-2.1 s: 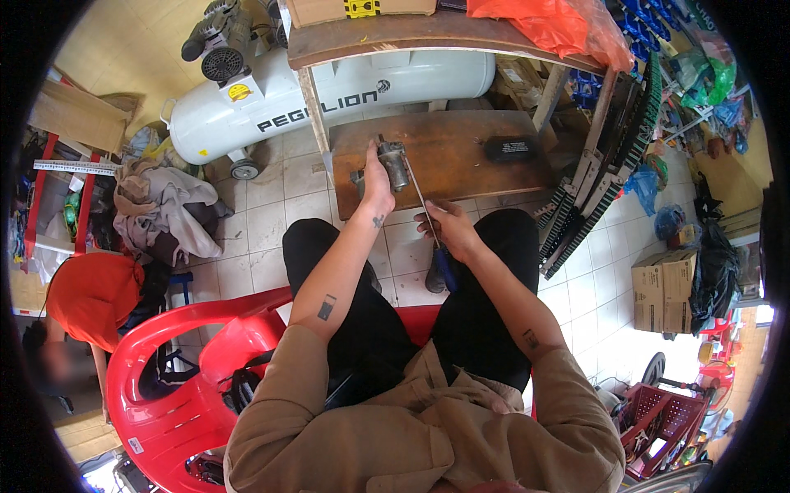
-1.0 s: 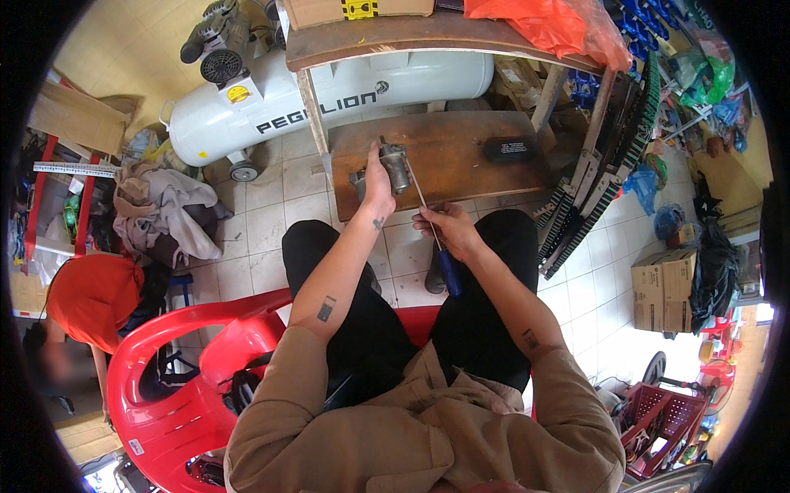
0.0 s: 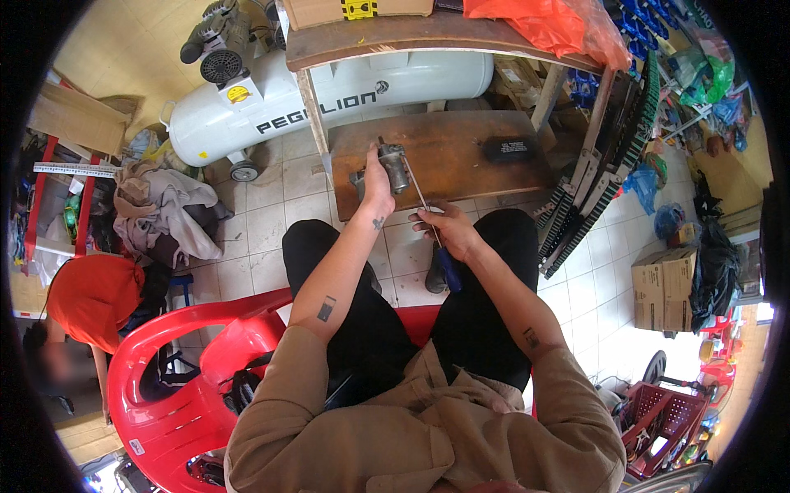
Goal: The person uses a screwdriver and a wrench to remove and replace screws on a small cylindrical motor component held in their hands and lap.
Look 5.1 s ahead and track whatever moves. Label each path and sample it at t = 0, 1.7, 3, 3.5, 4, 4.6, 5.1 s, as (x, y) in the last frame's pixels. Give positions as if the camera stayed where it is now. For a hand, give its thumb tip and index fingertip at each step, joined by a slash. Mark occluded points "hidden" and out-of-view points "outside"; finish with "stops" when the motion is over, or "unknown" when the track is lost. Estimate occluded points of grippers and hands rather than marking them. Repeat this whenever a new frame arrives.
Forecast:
silver cylindrical starter motor: (394, 168) (401, 171) (419, 169) (416, 165) (417, 166) (408, 163) (418, 162)
long blue-handled screwdriver: (432, 224) (437, 226) (445, 212) (451, 204) (456, 206) (451, 208) (448, 204)
left hand: (373, 145)/(398, 153) (381, 153)/(406, 156) (422, 183)/(405, 148) (418, 180)/(400, 148) (417, 187)/(396, 154) (411, 186)/(395, 168) (404, 167)/(385, 156)
right hand: (423, 210)/(419, 208) (433, 203)/(434, 209) (454, 188)/(444, 195) (460, 186)/(444, 190) (464, 190)/(447, 194) (455, 190)/(441, 197) (457, 192)/(441, 191)

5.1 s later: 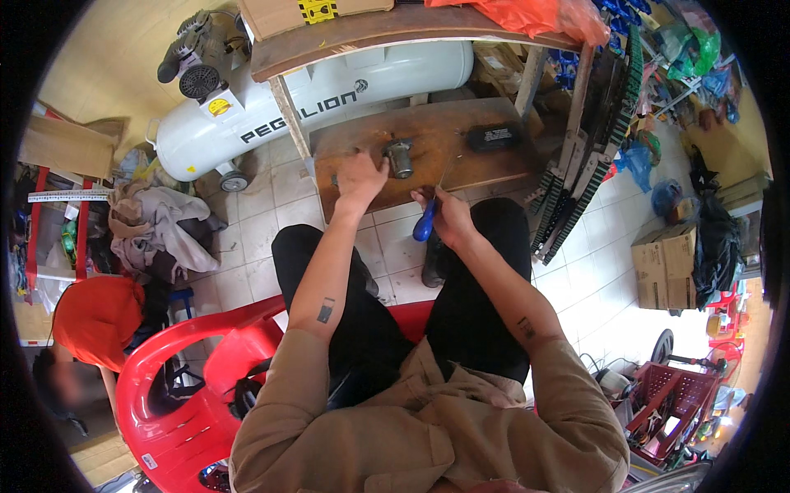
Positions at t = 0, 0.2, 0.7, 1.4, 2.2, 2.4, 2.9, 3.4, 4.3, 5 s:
dark grey cylindrical starter motor: (350, 192) (350, 192) (357, 169) (342, 154) (345, 157) (345, 158) (351, 158) (366, 157) (363, 162) (376, 166)
long blue-handled screwdriver: (434, 197) (438, 193) (427, 190) (410, 201) (407, 205) (407, 205) (408, 205) (413, 206) (409, 210) (422, 220)
left hand: (387, 164)/(367, 154) (362, 168)/(328, 152) (367, 174)/(335, 148) (322, 130)/(349, 134) (335, 130)/(354, 134) (336, 130)/(354, 134) (340, 130)/(359, 136) (363, 135)/(365, 138) (358, 136)/(366, 142) (374, 142)/(392, 146)
right hand: (443, 185)/(427, 185) (441, 182)/(428, 181) (426, 185)/(417, 197) (411, 196)/(405, 214) (407, 200)/(405, 221) (408, 199)/(405, 221) (409, 200)/(405, 220) (410, 205)/(414, 224) (411, 200)/(401, 215) (402, 204)/(404, 223)

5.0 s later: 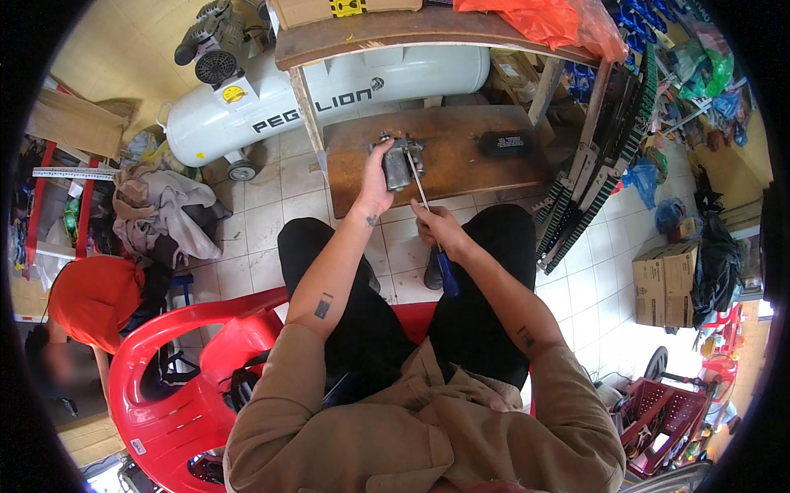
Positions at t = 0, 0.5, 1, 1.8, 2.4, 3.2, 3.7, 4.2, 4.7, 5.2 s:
dark grey cylindrical starter motor: (394, 164) (391, 164) (394, 160) (376, 153) (376, 152) (379, 153) (390, 158) (378, 153) stops
left hand: (389, 141)/(407, 146) (384, 139)/(401, 145) (404, 153)/(406, 148) (389, 148)/(385, 141) (388, 144)/(384, 139) (393, 147)/(389, 138) (404, 152)/(401, 140) (391, 148)/(386, 141) (392, 146)/(389, 139) (392, 148)/(388, 133)
right hand: (412, 205)/(413, 224) (424, 195)/(409, 215) (414, 212)/(415, 211) (415, 208)/(401, 212) (417, 204)/(403, 209) (415, 208)/(410, 210) (414, 209)/(426, 209) (421, 198)/(406, 206) (423, 195)/(419, 205) (419, 203)/(418, 207)

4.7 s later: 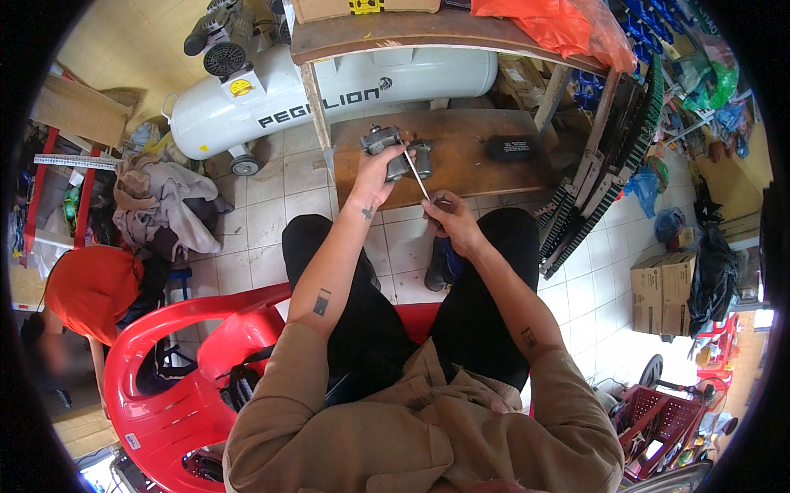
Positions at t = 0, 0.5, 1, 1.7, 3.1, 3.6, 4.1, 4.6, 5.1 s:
left hand: (401, 146)/(398, 138) (401, 148)/(397, 133) (385, 138)/(397, 134) (378, 132)/(397, 130) (390, 137)/(399, 130) (390, 141)/(395, 129) stops

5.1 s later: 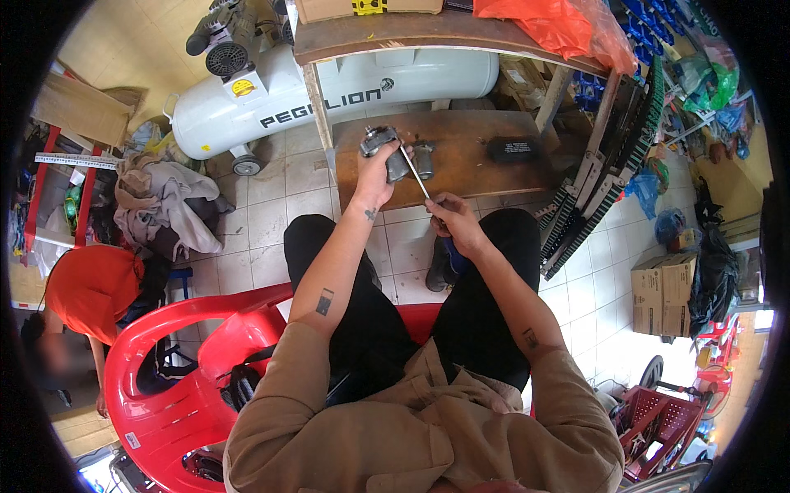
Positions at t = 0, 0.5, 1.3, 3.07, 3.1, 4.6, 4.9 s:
dark grey cylindrical starter motor: (388, 153) (378, 151) (385, 155) (354, 146) (352, 146) (384, 153) (382, 154)
long blue-handled screwdriver: (433, 208) (434, 207) (434, 205) (433, 184) (427, 181) (470, 187) (453, 192)
left hand: (396, 143)/(392, 137) (385, 140)/(379, 134) (393, 144)/(389, 140) (357, 128)/(356, 132) (354, 127)/(353, 131) (393, 141)/(388, 140) (385, 133)/(386, 138)
right hand: (429, 202)/(433, 208) (431, 198)/(431, 206) (432, 196)/(434, 208) (407, 182)/(415, 187) (402, 181)/(411, 186) (474, 177)/(461, 172) (453, 185)/(443, 194)

